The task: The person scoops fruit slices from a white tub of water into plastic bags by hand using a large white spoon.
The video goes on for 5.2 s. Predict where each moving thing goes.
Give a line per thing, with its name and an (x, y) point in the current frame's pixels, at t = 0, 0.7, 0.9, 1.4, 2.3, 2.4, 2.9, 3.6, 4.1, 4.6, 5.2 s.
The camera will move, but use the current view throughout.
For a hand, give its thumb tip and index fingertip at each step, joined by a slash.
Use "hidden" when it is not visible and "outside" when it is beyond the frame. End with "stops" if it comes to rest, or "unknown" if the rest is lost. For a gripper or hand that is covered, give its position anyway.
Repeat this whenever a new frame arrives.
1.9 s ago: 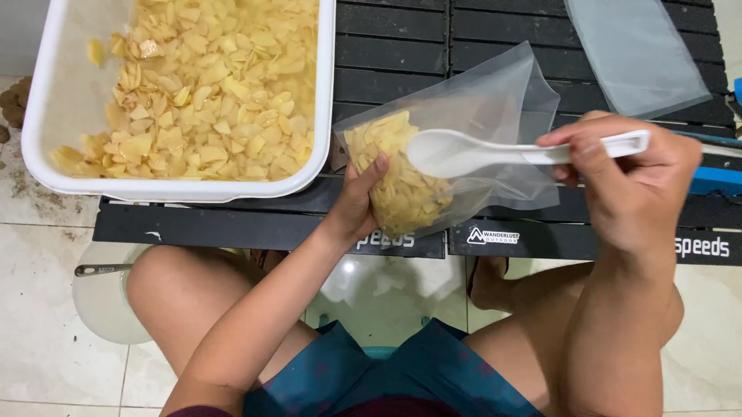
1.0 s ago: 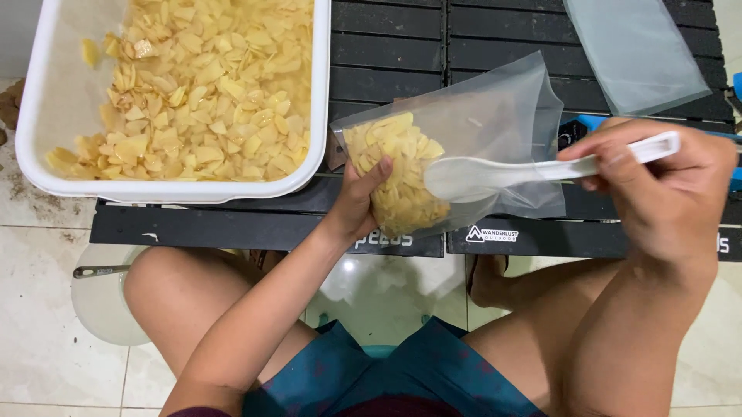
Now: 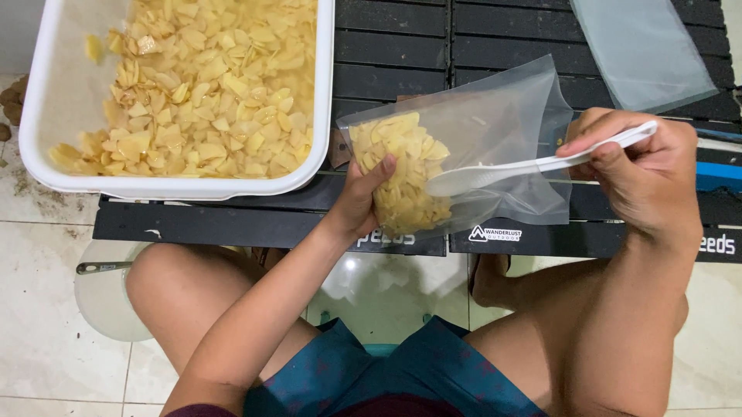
large white plastic spoon: (533, 166) (543, 134) (546, 131) (546, 142) (555, 132) (560, 136) (532, 130) (526, 130) (521, 150) (522, 153) (543, 132)
open clear plastic bag of fruit slices: (454, 154) (452, 144) (451, 143) (453, 145) (452, 143) (451, 143) (453, 141) (453, 140) (448, 138) (450, 141) (452, 146)
right hand: (589, 147)/(569, 150) (606, 107)/(592, 110) (601, 111)/(587, 115) (616, 121)/(598, 129) (615, 117)/(601, 118) (627, 117)/(615, 121) (575, 118)/(568, 119) (581, 125)/(550, 119) (533, 195)/(551, 143) (556, 199)/(574, 155) (592, 121)/(580, 118)

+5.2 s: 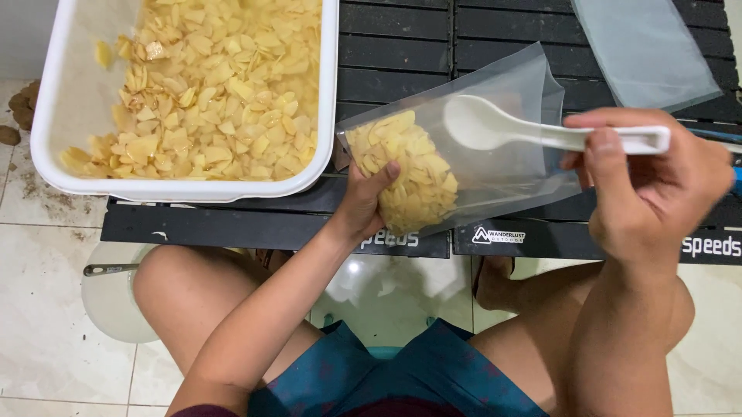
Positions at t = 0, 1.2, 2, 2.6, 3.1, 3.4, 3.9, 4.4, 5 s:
large white plastic spoon: (545, 134) (531, 155) (645, 108) outside (185, 14) (156, 101) (179, 135) (182, 118) (125, 152)
open clear plastic bag of fruit slices: (454, 148) (456, 147) (442, 143) (469, 144) (455, 149) (483, 133) (500, 131) (505, 132) (515, 129)
left hand: (396, 168)/(401, 141) (395, 165)/(402, 142) (376, 153)/(394, 138) (365, 133)/(405, 128) (377, 136)/(397, 118) (405, 144)/(426, 148) (413, 155)/(431, 149) (428, 153)/(444, 153) (419, 152)/(440, 146)
right hand: (593, 123)/(582, 120) (595, 127)/(573, 132) outside (687, 157)/(651, 81) outside (178, 74)/(193, 85) (205, 121)/(218, 133) (218, 104)/(226, 124) (146, 135)/(165, 147)

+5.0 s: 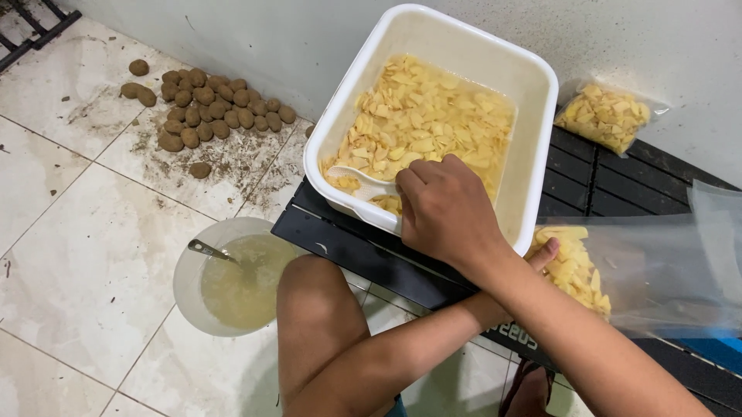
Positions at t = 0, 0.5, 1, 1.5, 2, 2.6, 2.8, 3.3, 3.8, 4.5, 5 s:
large white plastic spoon: (380, 188) (386, 179) (390, 180) (387, 186) (415, 168) (708, 196) (727, 259) (670, 293) (680, 310) (704, 345) (706, 357)
open clear plastic bag of fruit slices: (635, 276) (631, 276) (634, 276) (637, 277) (623, 270) (566, 273) (551, 273) (579, 276) (583, 277) (571, 314) (576, 307)
left hand: (548, 263)/(546, 261) (468, 243)/(474, 245) (460, 249)/(466, 251) (547, 252)/(540, 256) (552, 253)/(540, 258) (497, 251)/(515, 247) (486, 249)/(515, 247) (516, 252)/(540, 249) (518, 252)/(548, 252) (496, 257)/(546, 273) (513, 269)/(538, 268)
right hand: (409, 185)/(411, 196) (422, 182)/(416, 193) (428, 179)/(418, 189) (428, 186)/(419, 200) (462, 172)/(451, 186) outside outside (718, 311)/(713, 302) (729, 329)/(730, 320) (724, 365)/outside outside

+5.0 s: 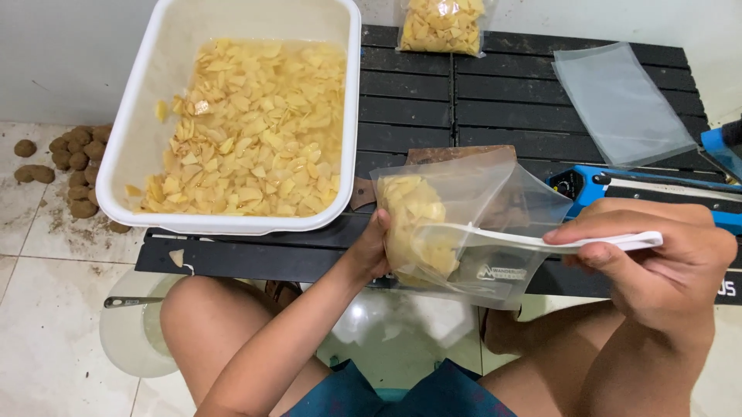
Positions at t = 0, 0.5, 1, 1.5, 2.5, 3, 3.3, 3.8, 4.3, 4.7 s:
large white plastic spoon: (533, 242) (520, 240) (524, 198) (537, 192) (529, 217) (511, 190) (505, 163) (512, 163) (511, 170) (514, 163)
open clear plastic bag of fruit slices: (461, 228) (460, 231) (448, 194) (466, 203) (465, 207) (455, 195) (462, 185) (477, 186) stops
left hand: (379, 215)/(427, 202) (384, 217)/(426, 200) (390, 201)/(411, 187) (406, 233)/(436, 190) (401, 223)/(420, 194) (397, 217)/(417, 190) (399, 216)/(426, 192) (418, 207)/(424, 186) stops
right hand: (571, 246)/(567, 229) (564, 237)/(556, 222) (595, 165)/(580, 173) (613, 160)/(593, 171) (592, 197)/(572, 199) (569, 166)/(561, 165) (681, 269)/(657, 205) (164, 276)/(157, 282) (189, 263)/(186, 272) (206, 262)/(216, 278)

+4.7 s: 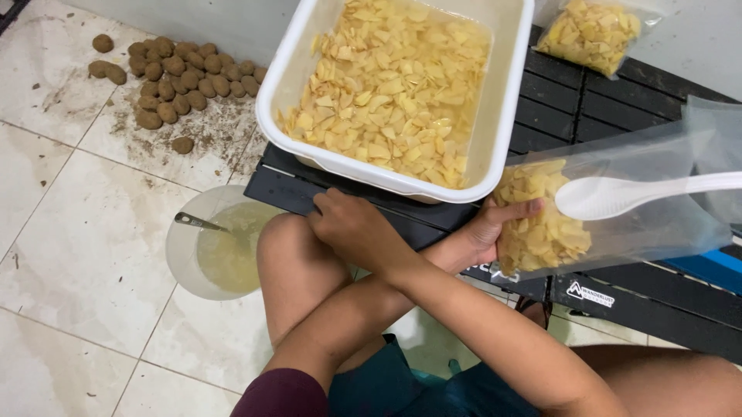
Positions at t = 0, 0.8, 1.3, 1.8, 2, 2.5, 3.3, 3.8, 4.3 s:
large white plastic spoon: (657, 188) (646, 175) (658, 179) (636, 177) (638, 178) (680, 191) (564, 90) (433, 121) (402, 122)
open clear plastic bag of fruit slices: (605, 203) (607, 191) (607, 195) (587, 191) (586, 193) (584, 200) (585, 289) (572, 299) (561, 303)
single pale fruit slice: hidden (484, 179) (489, 166) (518, 353) hidden hidden hidden hidden hidden
left hand: (540, 209)/(536, 188) (527, 206)/(525, 192) (523, 204)/(520, 192) (522, 207)/(528, 191) (523, 207)/(528, 192) (526, 213)/(529, 191) (514, 250)/(541, 235) (512, 266)/(546, 246) (507, 267)/(543, 243)
right hand: (328, 211)/(333, 228) (503, 182)/(505, 167) (507, 170)/(500, 167) (537, 342)/(554, 355) (612, 328)/(599, 330) outside (626, 53)/(610, 53) (462, 96)/(455, 102) (428, 102)/(416, 109)

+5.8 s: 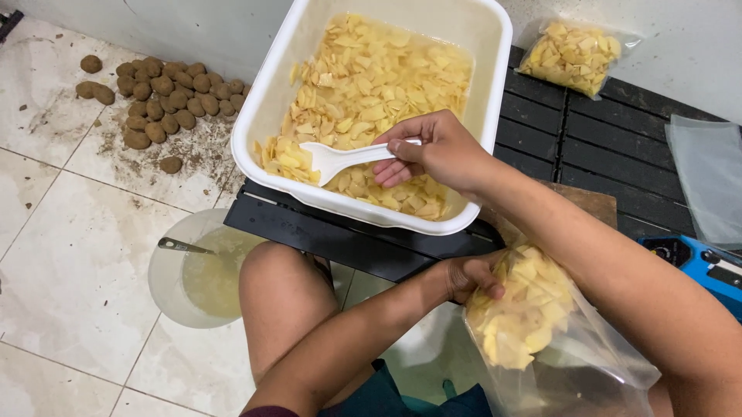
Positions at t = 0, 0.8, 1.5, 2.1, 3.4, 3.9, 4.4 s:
large white plastic spoon: (354, 156) (369, 165) (369, 159) (441, 105) (637, 242) (626, 238) (622, 249)
open clear plastic bag of fruit slices: (551, 336) (565, 339) (563, 335) (563, 292) (553, 237) (544, 228) (543, 234)
left hand: (499, 299)/(539, 269) (512, 303)/(541, 259) (508, 306)/(538, 261) (509, 269)/(523, 236) (496, 241)/(501, 219) (491, 222)/(501, 212) (489, 223)/(496, 211)
right hand: (395, 145)/(379, 147) (414, 146)/(395, 147) (417, 142)/(399, 146) (520, 99)/(497, 96) (722, 237)/(698, 227) (690, 240)/(671, 237) (700, 245)/(682, 243)

